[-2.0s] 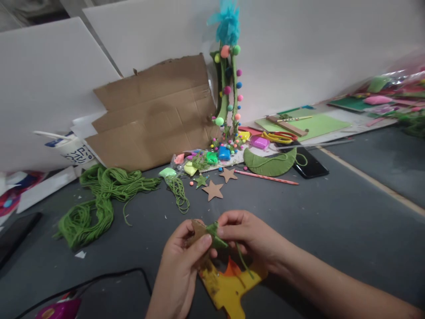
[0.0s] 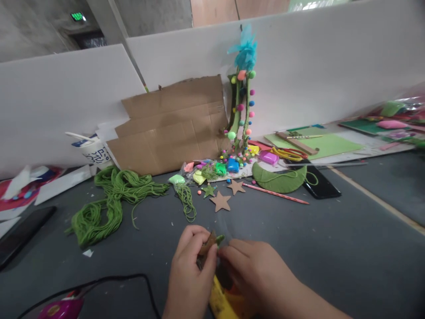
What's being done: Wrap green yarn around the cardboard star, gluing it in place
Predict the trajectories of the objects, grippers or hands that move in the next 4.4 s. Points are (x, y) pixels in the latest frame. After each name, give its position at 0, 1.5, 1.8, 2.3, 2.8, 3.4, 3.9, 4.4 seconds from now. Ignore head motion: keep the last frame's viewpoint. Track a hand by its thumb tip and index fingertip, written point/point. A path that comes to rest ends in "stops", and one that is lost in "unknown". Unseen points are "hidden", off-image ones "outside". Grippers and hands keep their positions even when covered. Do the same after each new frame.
cardboard star partly wrapped in green yarn: (210, 244) (228, 278) (223, 268) (217, 254) (209, 248) (214, 252) (215, 251) (219, 254)
left hand: (214, 246)/(217, 250) (240, 286)/(234, 284) (235, 272)/(228, 276) (229, 253)/(222, 250) (222, 245)/(216, 247) (224, 250)/(221, 259) (227, 252)/(221, 254) (228, 251)/(222, 249)
right hand: (226, 264)/(224, 272) (230, 267)/(232, 265) (229, 259)/(234, 263) (225, 256)/(228, 259) (236, 236)/(234, 233) (233, 253)/(232, 249) (234, 248)/(231, 243) (230, 258)/(226, 243)

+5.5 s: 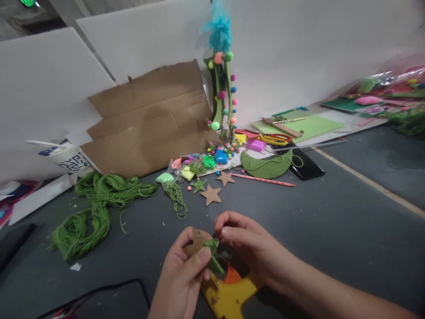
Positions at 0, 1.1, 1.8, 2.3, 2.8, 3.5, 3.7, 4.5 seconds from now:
cardboard star partly wrapped in green yarn: (205, 249) (196, 241) (198, 242) (195, 242) (186, 234) (180, 197) (179, 212) (174, 219)
left hand: (212, 244)/(207, 245) (208, 237)/(199, 242) (209, 238)/(201, 234) (204, 237)/(198, 232) (193, 229)/(185, 233) (188, 187)/(182, 182) (189, 201)/(185, 207) (184, 211)/(179, 212)
right hand: (221, 230)/(219, 231) (216, 246)/(207, 232) (215, 251)/(207, 234) (214, 255)/(203, 232) (225, 245)/(193, 219) (229, 223)/(188, 181) (230, 209)/(191, 196) (222, 241)/(185, 207)

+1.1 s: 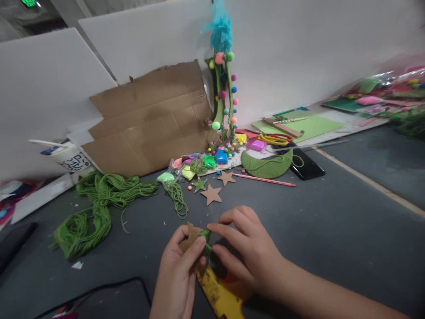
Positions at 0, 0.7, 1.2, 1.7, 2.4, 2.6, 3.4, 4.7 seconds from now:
cardboard star partly wrapped in green yarn: (197, 240) (198, 241) (196, 241) (187, 233) (181, 196) (180, 211) (175, 218) (187, 221)
left hand: (209, 236)/(200, 241) (210, 237)/(202, 233) (205, 235)/(199, 231) (194, 228)/(186, 232) (189, 186)/(184, 181) (191, 200)/(186, 206) (185, 210)/(180, 211) (201, 216)/(196, 217)
right hand: (217, 245)/(208, 231) (215, 250)/(208, 233) (214, 254)/(204, 230) (226, 244)/(194, 218) (230, 222)/(190, 180) (230, 208)/(192, 195) (222, 240)/(186, 206) (203, 212)/(204, 213)

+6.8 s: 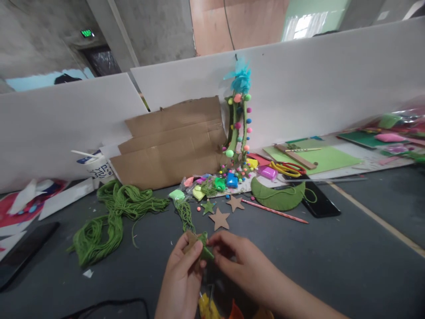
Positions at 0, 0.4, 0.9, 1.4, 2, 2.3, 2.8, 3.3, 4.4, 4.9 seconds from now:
cardboard star partly wrapped in green yarn: (199, 245) (203, 244) (194, 267) (199, 266) (213, 243) (212, 242) (212, 248) (220, 258) (219, 255) (217, 259)
left hand: (206, 240)/(202, 232) (204, 240)/(202, 234) (193, 263)/(200, 252) (195, 263)/(210, 227) (216, 246)/(221, 245) (215, 244)/(214, 247) (213, 247)/(218, 249) (220, 259)/(223, 261) (220, 258)/(216, 257) (218, 258)/(216, 258)
right hand: (216, 254)/(206, 251) (223, 254)/(208, 259) (207, 272)/(207, 274) (213, 268)/(212, 268) (226, 251)/(227, 252) (225, 251)/(227, 254) (229, 247)/(222, 250) (231, 253)/(232, 259) (231, 251)/(228, 257) (232, 246)/(233, 251)

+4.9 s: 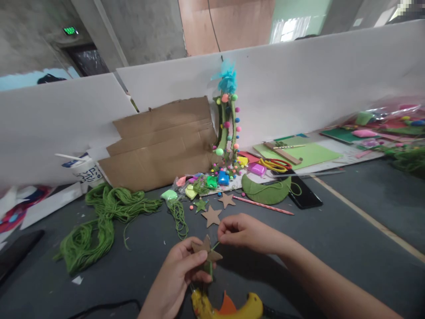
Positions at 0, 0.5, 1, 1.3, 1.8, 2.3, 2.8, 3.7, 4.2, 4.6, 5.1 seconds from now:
cardboard star partly wrapped in green yarn: (208, 253) (193, 240) (186, 239) (182, 240) (188, 244) (191, 248) stops
yellow hot glue gun: (216, 312) (216, 312) (216, 312) (210, 305) (230, 255) (229, 256) (228, 255) (229, 254) (230, 255) stops
left hand: (209, 253)/(207, 253) (198, 238)/(193, 245) (191, 235)/(187, 240) (186, 237)/(184, 242) (191, 241)/(187, 247) (194, 243)/(190, 252) (194, 244)/(191, 253) (194, 245)/(191, 253) stops
right hand: (222, 241)/(223, 245) (225, 210)/(230, 225) (231, 310)/(225, 301) (228, 309)/(221, 308) (224, 269)/(228, 278) (221, 268)/(222, 275) (221, 267)/(221, 275) (220, 267)/(222, 275) (220, 270)/(219, 279) (219, 268)/(220, 276) (221, 266)/(229, 275)

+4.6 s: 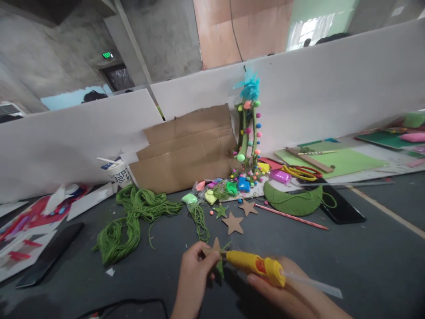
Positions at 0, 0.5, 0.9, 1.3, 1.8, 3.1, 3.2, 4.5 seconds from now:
cardboard star partly wrapped in green yarn: (216, 255) (217, 255) (201, 243) (220, 255) (230, 263) (238, 272) (239, 273) (236, 265)
yellow hot glue gun: (257, 265) (256, 268) (245, 282) (245, 290) stops
left hand: (218, 251)/(215, 260) (220, 253)/(215, 259) (203, 239)/(200, 248) (224, 253)/(219, 263) (235, 261)/(230, 269) (244, 272)/(239, 276) (243, 273)/(239, 277) (240, 266)/(236, 260)
right hand: (247, 276)/(247, 286) (247, 275)/(256, 286) (270, 301)/(253, 286) (257, 264)/(241, 251) (250, 265)/(242, 264) (253, 267)/(250, 273) (254, 268)/(252, 274) (249, 274)/(250, 287)

